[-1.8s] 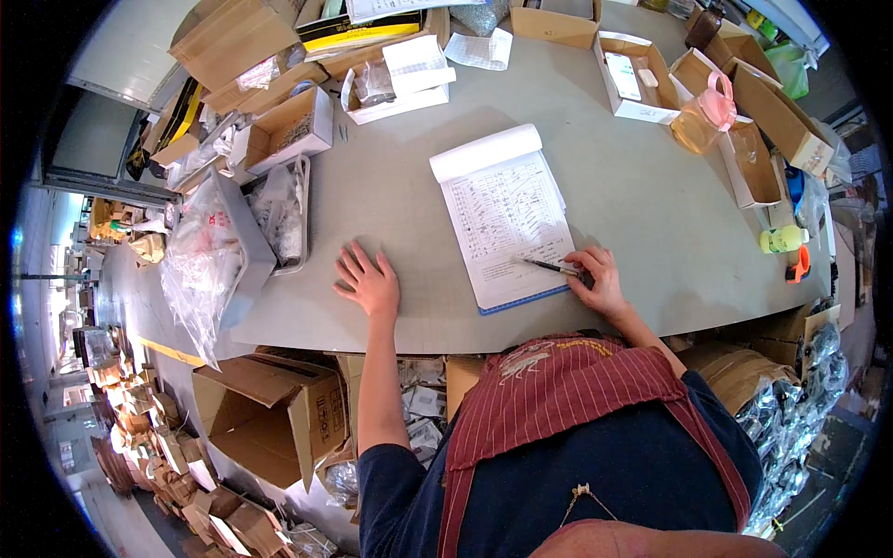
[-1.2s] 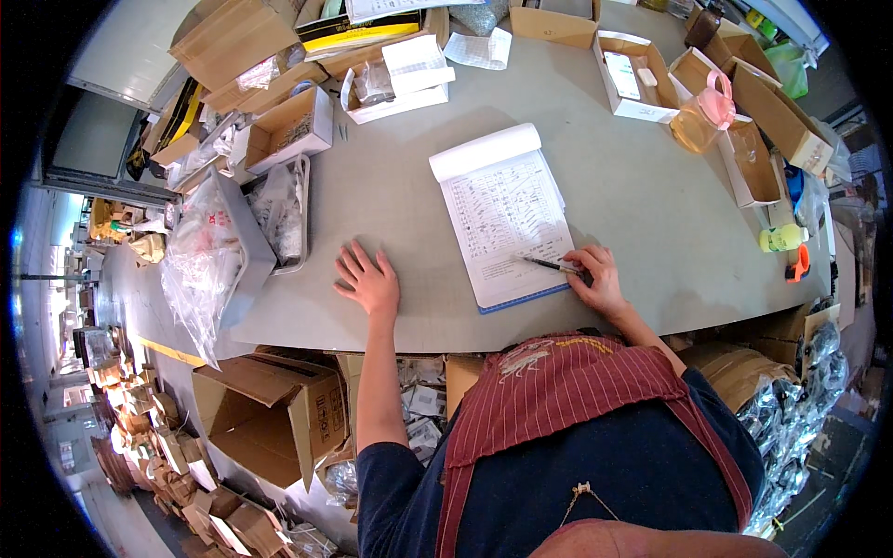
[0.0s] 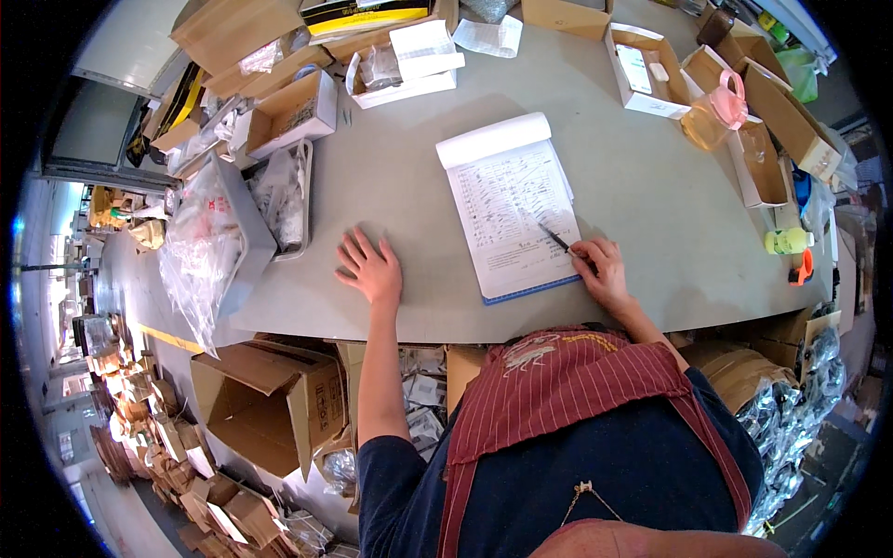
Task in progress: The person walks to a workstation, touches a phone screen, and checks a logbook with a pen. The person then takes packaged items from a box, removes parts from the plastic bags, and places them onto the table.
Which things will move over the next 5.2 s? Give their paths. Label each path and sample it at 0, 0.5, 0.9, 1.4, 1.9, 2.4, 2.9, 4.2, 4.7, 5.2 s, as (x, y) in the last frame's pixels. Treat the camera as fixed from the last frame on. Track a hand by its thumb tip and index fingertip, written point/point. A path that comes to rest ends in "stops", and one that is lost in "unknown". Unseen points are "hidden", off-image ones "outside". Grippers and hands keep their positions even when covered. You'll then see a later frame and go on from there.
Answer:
black pen: (562, 243) (576, 227) (580, 212) stops
large silver anti-static bag with coiled cable: hidden hidden hidden hidden hidden hidden (419, 429) (377, 431) (401, 338) (469, 302)
small silver anti-static packet with label: hidden hidden hidden hidden hidden hidden (421, 444) (384, 454) (403, 396) (432, 378)
left hand: (383, 242)/(355, 231) (384, 243)/(355, 230) (386, 241)/(351, 236) (424, 265)/(397, 253) (447, 411)/(408, 403) (426, 407)/(404, 406) (450, 405)/(424, 411) (361, 446)/(357, 438) (345, 377)/(355, 343) (379, 328)/(408, 302)
right hand: (580, 260)/(578, 249) (588, 259)/(575, 238) (587, 250)/(589, 226) (597, 234)/(598, 212) (599, 233)/(602, 208) (595, 236)/(594, 211) (594, 235)/(595, 212) (587, 235)/(587, 214) (586, 240)/(586, 218) (582, 263)/(574, 256)

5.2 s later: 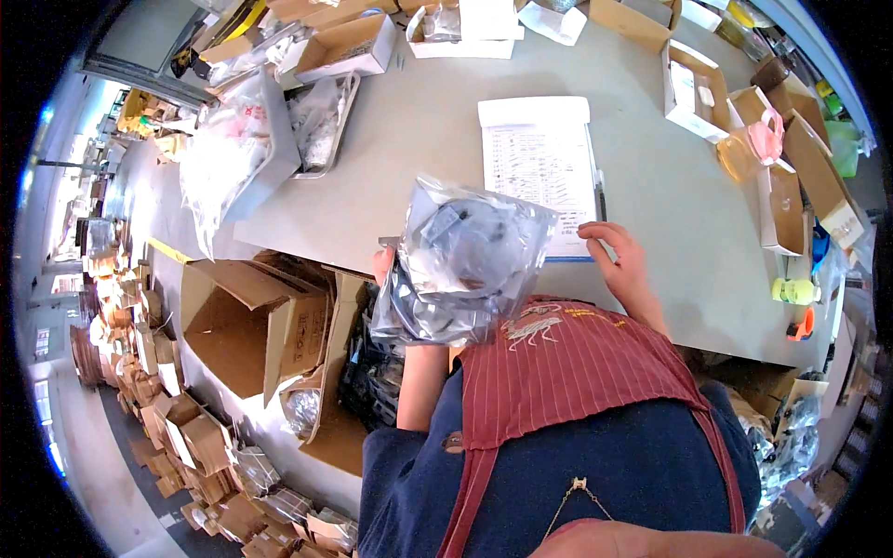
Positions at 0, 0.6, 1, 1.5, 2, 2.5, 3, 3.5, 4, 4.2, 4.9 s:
large silver anti-static bag with coiled cable: (474, 247) (493, 261) (497, 264) (507, 199) (500, 178) (573, 249) (563, 172) (587, 189) (615, 189) (612, 195) (581, 201)
small silver anti-static packet with label: (419, 314) (423, 325) (423, 319) (457, 277) (421, 273) (456, 221) stops
left hand: (381, 250)/(416, 232) (394, 251)/(430, 234) (404, 244)/(440, 231) (395, 241)/(428, 238) (395, 237)/(413, 235) (462, 236)/(490, 223) (523, 219)/(506, 176) (556, 242)/(532, 179) (584, 242)/(560, 173) (577, 234)/(555, 172) (544, 220)/(522, 166)
right hand: (593, 244)/(586, 234) (591, 244)/(584, 238) (584, 250)/(570, 242) (554, 193)/(550, 185) (546, 179)/(537, 165) (621, 189)/(595, 187) (649, 220)/(615, 167) (648, 240)/(631, 186) (654, 243)/(647, 207) (686, 229)/(675, 204) (647, 248)/(640, 230)

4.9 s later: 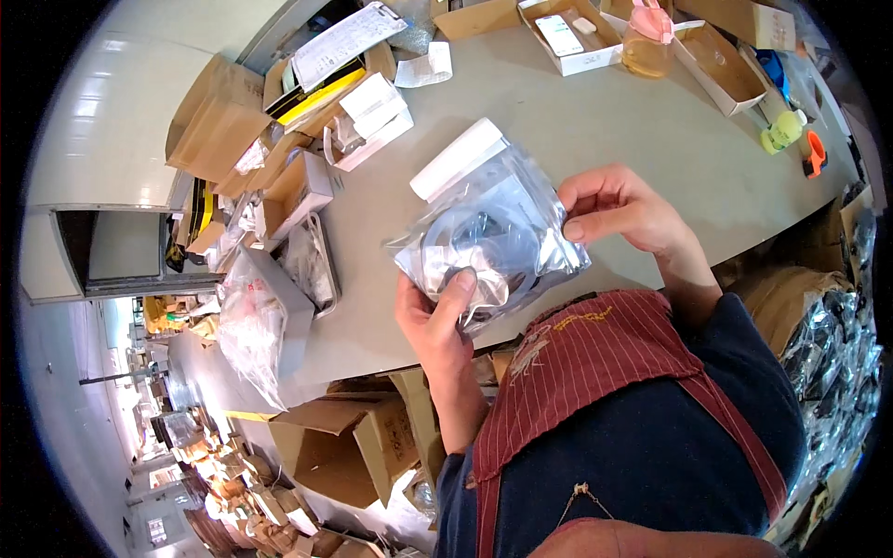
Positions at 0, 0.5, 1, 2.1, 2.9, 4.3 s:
large silver anti-static bag with coiled cable: (488, 237) (488, 244) (548, 237) (520, 267) (520, 270) (525, 245)
left hand: (465, 274)/(434, 238) (462, 275)/(439, 242) (501, 265)/(493, 258) (542, 271)/(542, 287) (544, 280)/(544, 296) (497, 267)/(488, 249)
right hand: (570, 233)/(558, 221) (574, 235)/(579, 232) (555, 263)/(566, 262) (551, 268)/(564, 269) (554, 272)/(560, 265) (557, 231)/(544, 221)

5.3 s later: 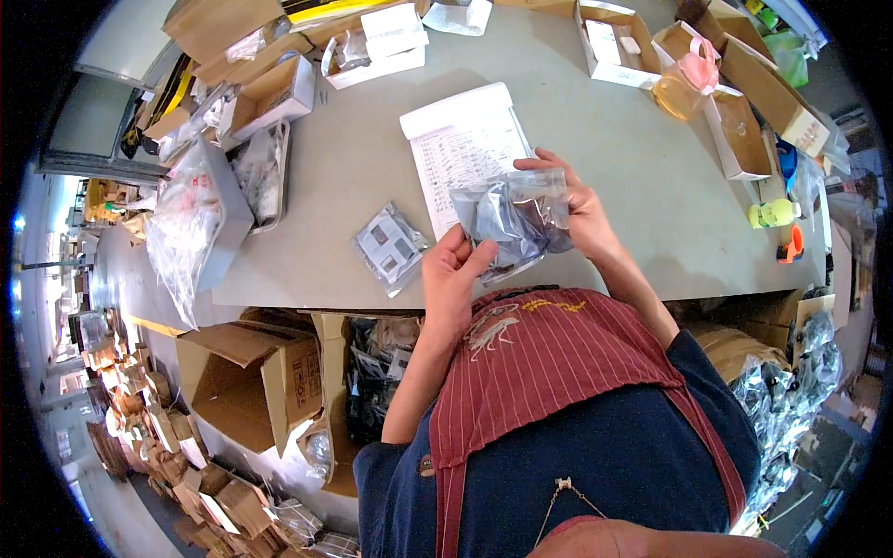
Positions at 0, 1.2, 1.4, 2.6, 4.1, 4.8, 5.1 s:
large silver anti-static bag with coiled cable: (502, 226) (483, 230) (460, 215) stops
small clear plastic bag of parts: (544, 206) (549, 199) (533, 211) (506, 227) stops
left hand: (493, 243)/(487, 220) (466, 258)/(434, 225) (518, 260)/(500, 228) (505, 252)/(490, 226) (500, 250)/(485, 223) (494, 245)/(477, 215) (496, 245)/(481, 215)
right hand: (528, 218)/(518, 198) (575, 170)/(566, 166) (559, 178)/(547, 176) (538, 230)/(542, 182) (527, 245)/(522, 193) stops

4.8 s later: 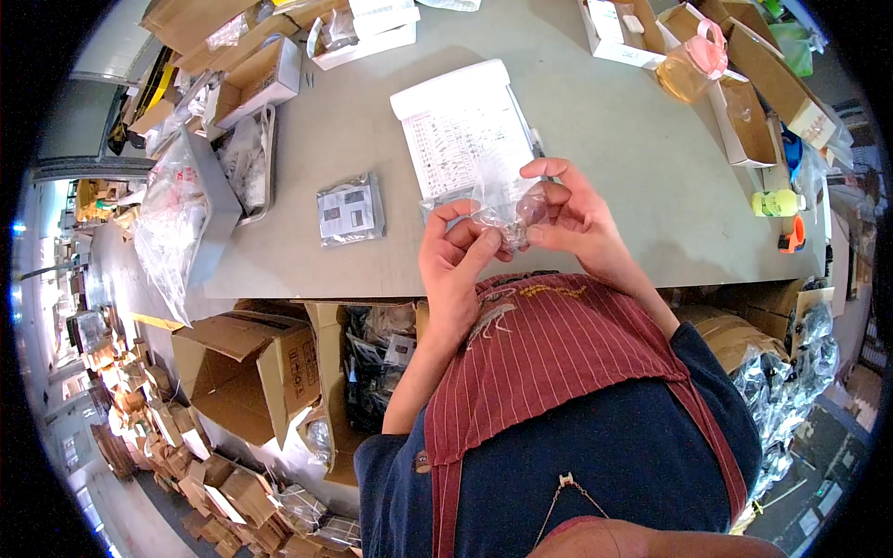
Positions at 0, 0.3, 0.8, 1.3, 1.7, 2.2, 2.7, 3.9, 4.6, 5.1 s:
large silver anti-static bag with coiled cable: (449, 212) (449, 212) (449, 212) (449, 212) (449, 212) (449, 212) (449, 212) (449, 212) (467, 219) (465, 221)
small clear plastic bag of parts: (508, 209) (508, 211) (510, 209) (510, 203) (487, 217) (449, 216) (470, 219) (501, 243) (526, 206) (529, 211)
left hand: (493, 234)/(474, 203) (496, 235)/(478, 202) (506, 245)/(492, 201) (512, 242)/(496, 207) (465, 213)/(481, 212) (408, 214)/(443, 206) (424, 212)/(460, 207) (490, 235)/(502, 232) (486, 235)/(473, 221) (516, 236)/(494, 222)
right hand: (532, 233)/(527, 174) (531, 231)/(526, 173) (538, 227)/(526, 158) (535, 221)/(523, 162) (521, 230)/(509, 167) (528, 236)/(510, 185) (523, 237)/(506, 195) (520, 231)/(512, 213) (542, 202)/(533, 185) (539, 212)/(533, 200)

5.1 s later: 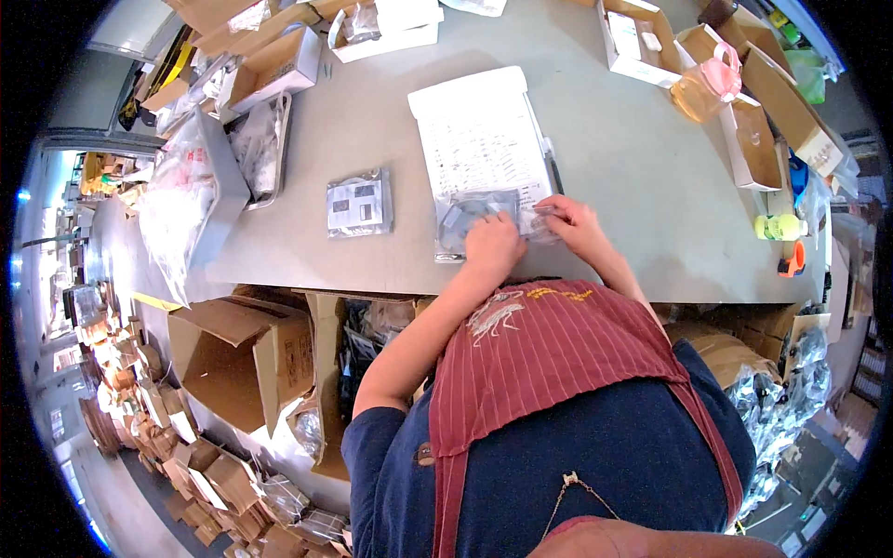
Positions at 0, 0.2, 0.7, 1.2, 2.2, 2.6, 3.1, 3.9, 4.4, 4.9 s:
large silver anti-static bag with coiled cable: (474, 222) (473, 223) (457, 214) (456, 214) (466, 208) (488, 208) (499, 226) (482, 258) (495, 252) (492, 255)
small clear plastic bag of parts: (536, 218) (540, 221) (528, 235) (531, 238) (516, 245) (522, 255) (527, 259) (523, 236) (525, 216) (523, 242)
left hand: (521, 241)/(500, 226) (512, 244)/(503, 234) (490, 247)/(484, 236) (496, 243)/(491, 234) (497, 235)/(487, 234) (484, 214)/(488, 221) (497, 223)/(502, 222) (510, 222)/(501, 228) (509, 225)/(504, 232) (503, 223)/(496, 236)
right hand: (545, 219)/(540, 207) (547, 220)/(542, 208) (538, 226)/(531, 220) (534, 233)/(528, 226) (526, 241)/(517, 237) (536, 245)/(527, 244) (540, 245)/(532, 246) (537, 226)/(528, 223) (542, 212)/(535, 201) (532, 223)/(522, 219)

